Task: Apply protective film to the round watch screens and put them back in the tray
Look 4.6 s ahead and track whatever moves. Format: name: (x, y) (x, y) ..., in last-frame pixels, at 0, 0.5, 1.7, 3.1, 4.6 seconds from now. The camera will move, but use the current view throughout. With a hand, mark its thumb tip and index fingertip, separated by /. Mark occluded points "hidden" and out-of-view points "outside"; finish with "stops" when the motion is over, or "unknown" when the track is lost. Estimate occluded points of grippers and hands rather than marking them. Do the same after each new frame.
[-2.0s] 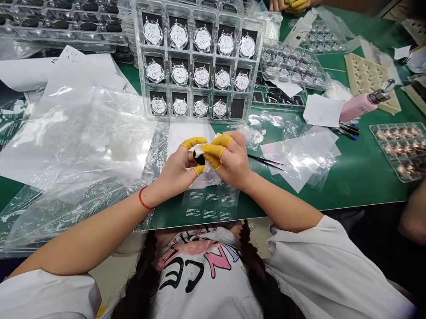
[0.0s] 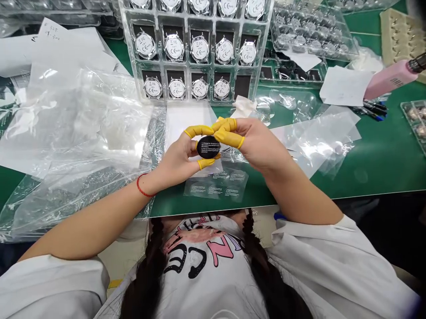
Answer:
round watch with black screen: (208, 147) (209, 148) (208, 147) (204, 146) (201, 140)
small yellow and white scraper: hidden hidden hidden (219, 142) (210, 139)
clear protective film with white text: (209, 148) (209, 149) (208, 148) (203, 147) (200, 141)
left hand: (217, 161)/(211, 135) (218, 163)/(211, 135) (220, 162)/(211, 134) (216, 156)/(208, 135) (212, 152)/(203, 129)
right hand: (210, 134)/(218, 142) (208, 138)/(216, 142) (208, 137)/(215, 140) (211, 141)/(212, 137) (217, 139)/(212, 135)

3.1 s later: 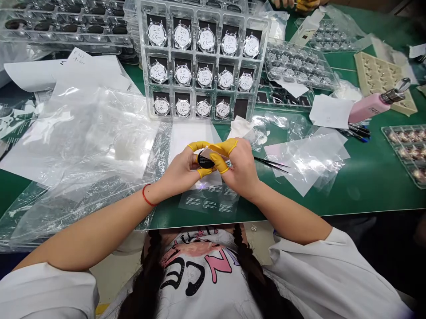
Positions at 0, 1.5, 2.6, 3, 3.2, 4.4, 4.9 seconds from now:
round watch with black screen: (206, 159) (204, 154) (209, 159) (202, 149) (202, 148) hidden (242, 109)
round watch with black screen: (223, 109) (223, 109) (223, 109) (223, 109) (223, 109) (221, 108) (202, 149)
small yellow and white scraper: (220, 157) (212, 154) (218, 150) (204, 166) (228, 136) (229, 140) (229, 140)
clear protective film with white text: (205, 160) (203, 155) (209, 159) (202, 149) (202, 148) hidden hidden
left hand: (217, 170)/(210, 149) (214, 166)/(206, 145) (219, 172)/(213, 148) (206, 168)/(202, 140) (210, 161)/(204, 139) (208, 155)/(205, 138) (213, 161)/(206, 137)
right hand: (214, 156)/(214, 152) (219, 155)/(215, 151) (224, 153)/(217, 149) (215, 164)/(202, 166) (236, 137)/(230, 126) (222, 107)/(217, 110) (215, 150)/(206, 149)

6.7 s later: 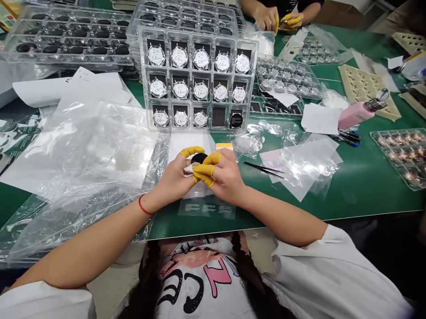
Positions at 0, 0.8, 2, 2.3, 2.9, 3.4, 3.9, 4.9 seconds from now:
round watch with black screen: (199, 160) (195, 156) (205, 168) stops
small white wiping cloth: (191, 167) (216, 148) hidden hidden hidden hidden (214, 152) (214, 152)
small yellow and white scraper: (224, 147) hidden hidden hidden hidden hidden (224, 149) (227, 135)
left hand: (209, 175)/(202, 153) (207, 168)/(193, 146) (215, 179)/(209, 157) (215, 178)/(208, 156) stops
right hand: (199, 171)/(196, 171) (224, 147)/(221, 150) (206, 162)/(213, 165) (208, 160)/(213, 164) (207, 161)/(213, 164) (209, 160)/(214, 164) (227, 153)/(224, 145) (231, 141)/(226, 141)

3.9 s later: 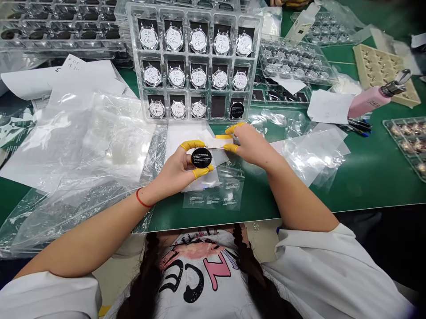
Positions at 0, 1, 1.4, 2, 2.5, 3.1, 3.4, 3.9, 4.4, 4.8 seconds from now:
round watch with black screen: (201, 158) (202, 158) (200, 160) (202, 160) (197, 153) (202, 155) (222, 103) (220, 106) (218, 109) (218, 109)
round watch with black screen: (199, 109) (199, 109) (199, 109) (199, 109) (199, 109) (199, 109) (199, 109) (200, 106) (202, 162) (199, 158)
small white wiping cloth: (212, 144) (212, 144) (212, 144) (212, 144) (212, 144) (212, 144) (212, 144) (212, 144) (235, 137) (249, 134)
small yellow and white scraper: (224, 140) (226, 125) (206, 153) (203, 155) (207, 149) (233, 142) stops
left hand: (213, 169)/(203, 148) (213, 169)/(203, 148) (212, 169)/(204, 149) (213, 170)/(205, 149) (208, 165)/(199, 143) (212, 168)/(204, 140) (207, 165)/(202, 142) (206, 157)/(200, 142) (213, 174)/(201, 136) (211, 171)/(203, 145)
right hand: (227, 145)/(224, 136) (230, 131)/(226, 132) (208, 159)/(207, 162) (213, 156)/(204, 158) (215, 152)/(206, 150) (203, 148)/(200, 139) (222, 106)/(222, 101) (201, 105)/(197, 111) (202, 157)/(202, 153) (255, 131)/(252, 126)

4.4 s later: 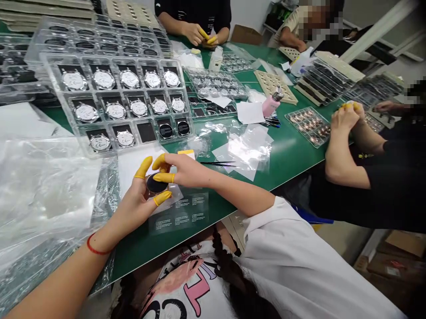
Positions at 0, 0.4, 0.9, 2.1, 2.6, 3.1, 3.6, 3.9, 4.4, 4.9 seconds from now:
round watch with black screen: (157, 183) (150, 180) (144, 179) (138, 176) (138, 176) (149, 179) stops
small white wiping cloth: (184, 152) (197, 146) (161, 158) (157, 158) hidden hidden hidden hidden hidden hidden
left hand: (170, 191)/(152, 159) (168, 189)/(157, 166) (165, 184)/(152, 168) (160, 180)/(145, 164) (159, 183)/(143, 165) (166, 186)/(155, 167) (169, 188)/(159, 168) stops
right hand: (154, 179)/(155, 174) (202, 143)/(198, 139) (161, 161)/(162, 161) (164, 155)/(163, 147) (161, 174)/(161, 176) (161, 164)/(170, 167) (157, 172)/(162, 172) (160, 171)/(164, 172) stops

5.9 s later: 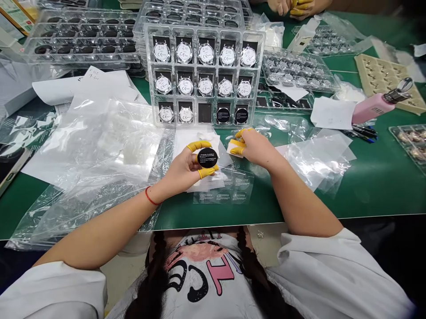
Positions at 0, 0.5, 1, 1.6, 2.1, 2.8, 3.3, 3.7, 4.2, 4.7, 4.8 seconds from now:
round watch with black screen: (207, 158) (205, 162) (208, 160) (201, 150) (203, 152) (200, 114) (202, 114) stops
round watch with black screen: (186, 114) (186, 114) (186, 114) (186, 114) (186, 114) (186, 114) (195, 123) (204, 154) stops
small white wiping cloth: hidden hidden hidden hidden hidden hidden hidden hidden (253, 138) (212, 137) (211, 142)
small yellow and white scraper: (235, 148) (212, 156) (212, 154) (223, 142) hidden hidden hidden hidden (235, 144) hidden hidden
clear protective film with white text: (207, 158) (205, 162) (208, 161) (201, 151) (203, 152) hidden hidden hidden hidden hidden hidden
left hand: (219, 170)/(209, 147) (217, 172)/(210, 150) (218, 172)/(210, 150) (210, 162)/(203, 141) (213, 164)/(206, 138) (207, 164)/(211, 150) (188, 133)/(200, 139) (214, 165)/(206, 135) (213, 166)/(208, 145) (215, 170)/(207, 149) (212, 169)/(206, 149)
right hand: (236, 151)/(239, 145) (211, 160)/(207, 158) (217, 157)/(209, 157) (228, 142)/(221, 135) (205, 147)/(201, 136) (195, 111)/(192, 112) (192, 126)/(191, 124) (213, 150)/(206, 147) (251, 126)/(254, 126) (213, 142)/(212, 143) (210, 150)/(209, 151)

